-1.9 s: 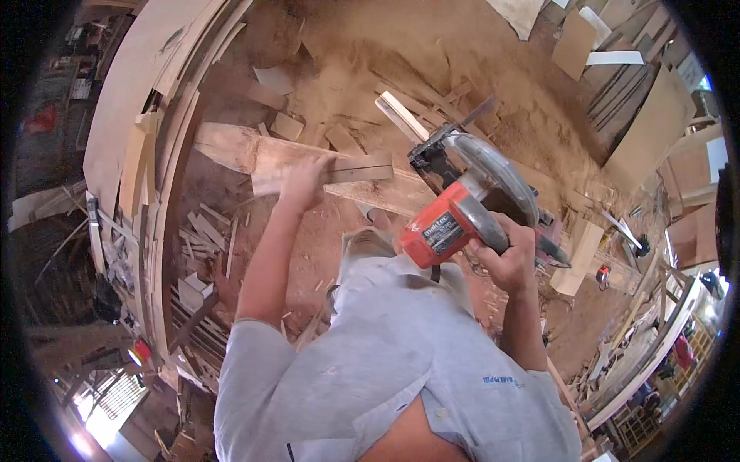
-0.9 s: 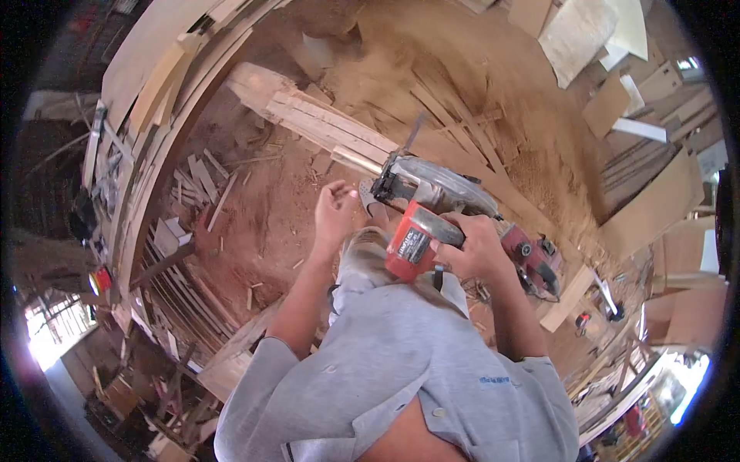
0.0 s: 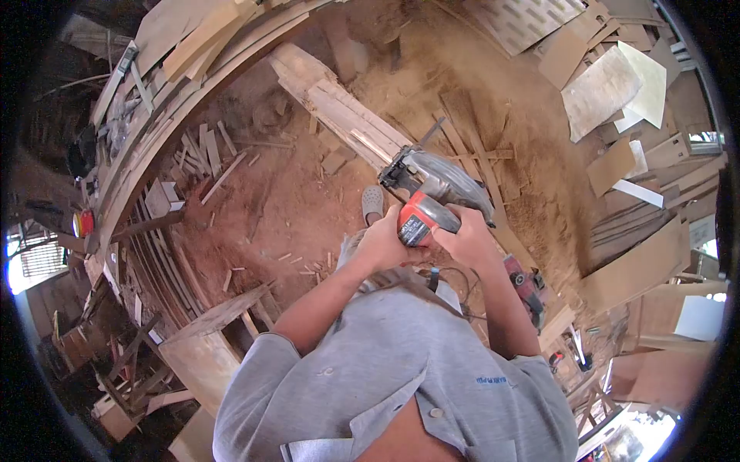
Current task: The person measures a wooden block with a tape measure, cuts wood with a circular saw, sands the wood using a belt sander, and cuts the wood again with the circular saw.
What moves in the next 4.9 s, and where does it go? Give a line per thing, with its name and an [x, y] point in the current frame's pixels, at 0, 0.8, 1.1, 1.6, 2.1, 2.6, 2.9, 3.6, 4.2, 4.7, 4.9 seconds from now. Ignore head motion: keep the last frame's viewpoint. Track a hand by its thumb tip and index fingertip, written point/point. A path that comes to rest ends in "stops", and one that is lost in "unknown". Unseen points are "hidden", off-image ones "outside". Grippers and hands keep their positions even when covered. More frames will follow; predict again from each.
red and grey circular saw: [434, 194] [424, 183] [413, 172] [395, 153] [366, 129] [358, 119] [355, 112] [344, 104] [324, 92] [304, 70] [325, 66]
left hand: [427, 254]/[403, 221] [417, 242]/[395, 204] [407, 233]/[385, 196] [390, 217]/[371, 182] [360, 191]/[350, 162] [345, 180]/[339, 150] [343, 173]/[337, 147] [317, 160]/[318, 131] [292, 149]/[290, 125] [288, 111]/[275, 91] [313, 120]/[296, 83]
right hand: [437, 230]/[444, 212] [426, 221]/[429, 207] [414, 209]/[416, 196] [393, 190]/[398, 179] [359, 160]/[365, 153] [345, 149]/[353, 141] [339, 141]/[347, 137] [318, 127]/[328, 126] [295, 107]/[307, 110] [290, 102]/[296, 91] [317, 98]/[322, 92]

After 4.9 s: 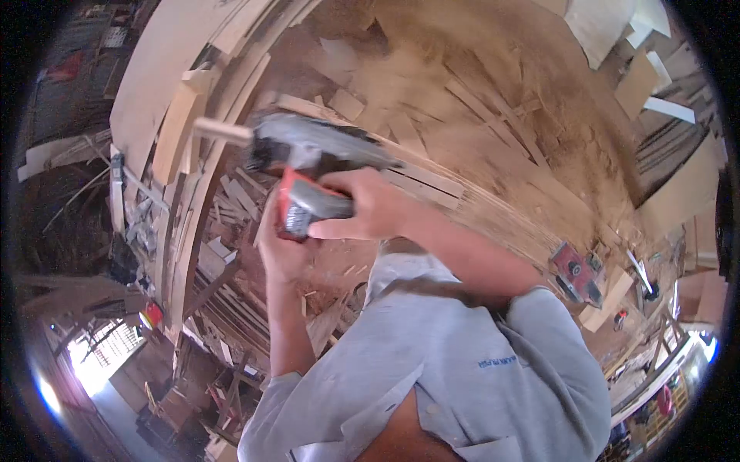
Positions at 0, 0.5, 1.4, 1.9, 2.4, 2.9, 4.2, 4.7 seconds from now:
red and grey circular saw: [306, 162] [514, 177] [523, 205] [502, 216] [503, 219] [502, 238] [469, 205] [469, 208]
pale wooden block: [410, 180] [410, 180] [396, 190] [326, 205] [255, 175] [263, 165] [352, 159] [358, 160]
left hand: [324, 223]/[287, 183] [445, 220]/[442, 172] [400, 214]/[417, 183] [306, 216]/[308, 179] [217, 192]/[216, 157] [283, 182]/[270, 140] [321, 165]/[320, 143] [327, 166]/[328, 142]
right hand: [317, 234]/[318, 203] [495, 229]/[501, 202] [493, 242]/[496, 220] [476, 256]/[481, 240] [463, 254]/[467, 241] [451, 251]/[464, 230] [420, 222]/[436, 206] [427, 228]/[438, 216]

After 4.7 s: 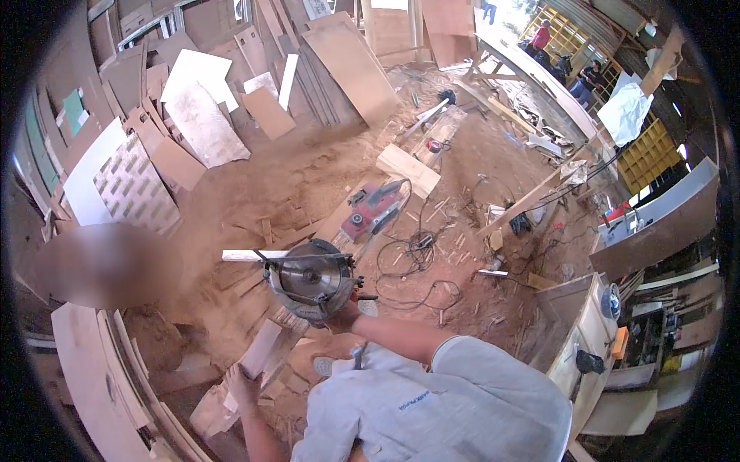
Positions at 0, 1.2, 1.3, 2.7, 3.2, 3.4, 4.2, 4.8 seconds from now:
red and grey circular saw: [310, 278] [300, 282] [300, 281] [308, 277] [306, 283] [304, 285] [330, 264] [336, 256]
pale wooden block: [261, 351] [251, 368] stops
left hand: [261, 377]/[242, 368] [308, 365]/[295, 370] [317, 367]/[305, 373] [282, 333]/[260, 332] [293, 301]/[291, 300] [292, 299]/[291, 296] [331, 282]/[322, 280] [337, 275]/[330, 272]
right hand: [320, 313]/[314, 303] [332, 313]/[314, 308] [329, 316]/[310, 312] [328, 313]/[308, 311] [329, 312]/[313, 306] [337, 307]/[326, 303] [379, 279]/[368, 278] [376, 211]/[370, 201]

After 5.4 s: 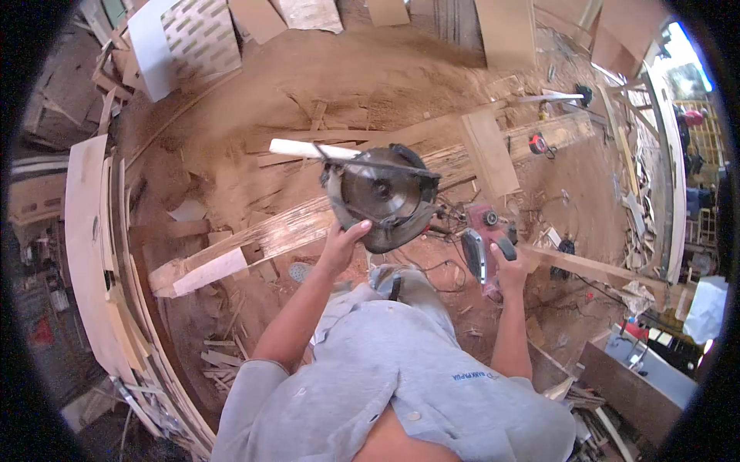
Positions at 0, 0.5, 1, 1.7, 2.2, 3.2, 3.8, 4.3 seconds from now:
red and grey circular saw: [380, 194] [409, 180] stops
maroon electric planer-style sander: [487, 243] [495, 274] [475, 281] [275, 256] [253, 252] [292, 226] [295, 230] [303, 227]
black power cord with plug: hidden hidden hidden hidden hidden [318, 300] [338, 303] [407, 304]
left hand: [367, 223]/[364, 210] [392, 205]/[393, 196] [390, 201]/[388, 189] [196, 292]/[185, 296] [192, 295]/[186, 295] [310, 317]/[310, 312] [346, 304]/[351, 306] [385, 325]/[395, 301]
right hand: [495, 244]/[499, 250] [503, 280]/[507, 285] [485, 306]/[494, 292] [254, 278]/[270, 264] [219, 264]/[234, 261] [257, 256]/[272, 235] [304, 269]/[300, 252] [414, 312]/[419, 309]

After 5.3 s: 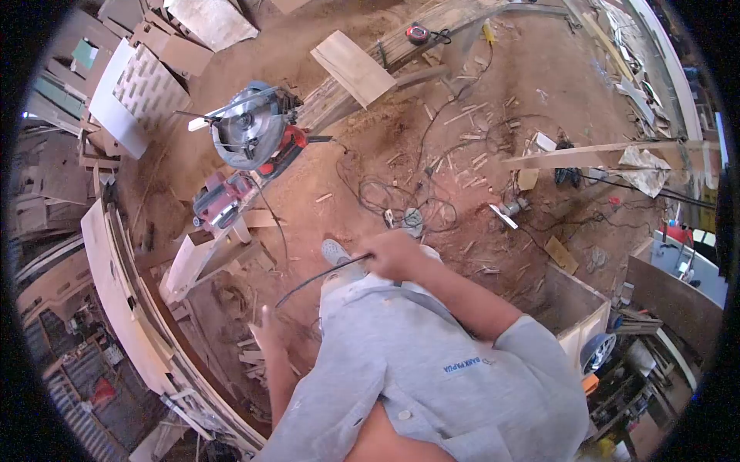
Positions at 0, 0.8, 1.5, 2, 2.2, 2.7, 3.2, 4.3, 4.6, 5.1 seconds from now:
extension socket strip: [412, 219] [412, 219] [412, 219] [402, 184] [411, 186] [401, 223] [371, 246] [353, 216] [352, 205] [371, 219]
black power cord with plug: [318, 277] [355, 266] [334, 239] [369, 241] [373, 225] [373, 252] hidden [549, 90] [414, 181] [389, 213]
left hand: [262, 304]/[262, 304] [357, 271]/[354, 264] [321, 273]/[317, 276] [363, 242]/[361, 237] [369, 205]/[386, 216] [406, 229]/[391, 241] [376, 268]/[366, 228] [365, 235]/[360, 213] [347, 199]/[363, 198] [357, 207]/[375, 205]
right hand: [366, 262]/[362, 254] [360, 270]/[363, 263] [399, 219]/[400, 217] [411, 211]/[407, 204] [423, 224]/[419, 219] [428, 253]/[426, 244] [410, 198]/[421, 191] [552, 110]/[546, 91] [432, 192]/[427, 174] [396, 224]/[393, 208]

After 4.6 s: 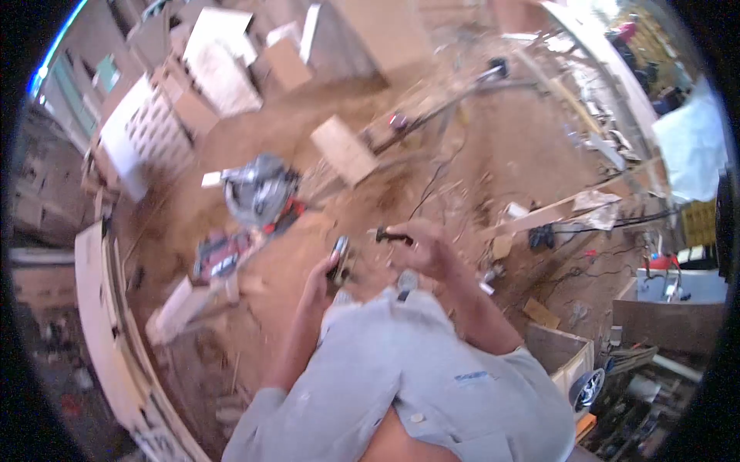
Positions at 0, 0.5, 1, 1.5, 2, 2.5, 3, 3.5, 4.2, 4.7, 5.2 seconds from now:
pale wooden block: [180, 307] [180, 307] [180, 307] [180, 307] [180, 307] [180, 307] [180, 307] [180, 307] [187, 308] [186, 312] [182, 326]
maroon electric planer-style sander: [225, 254] [225, 254] [225, 254] [225, 254] [225, 254] [225, 254] [215, 260] [213, 254] [196, 278] [176, 295] [160, 317]
extension socket strip: [339, 259] [353, 271] [358, 279] [372, 259] hidden hidden hidden hidden hidden hidden hidden
black power cord with plug: [385, 236] [368, 266] [371, 270] [378, 254] hidden hidden hidden hidden hidden hidden hidden
left hand: [335, 255]/[347, 256] [343, 263]/[357, 263] [354, 270]/[367, 267] [336, 268]/[338, 270] [253, 292]/[255, 288] [195, 302]/[185, 294] [201, 306]/[179, 290] [187, 316]/[171, 306] [173, 328]/[163, 332] [178, 335]/[169, 329] [176, 335]/[168, 328]
right hand: [398, 244]/[394, 230] [373, 274]/[371, 263] [373, 278]/[372, 270] [379, 266]/[378, 257] [295, 277]/[302, 267] [223, 273]/[226, 262] [192, 263]/[204, 255] [186, 257]/[197, 260] [164, 285]/[175, 276] [147, 302]/[157, 295] [135, 323]/[145, 317]

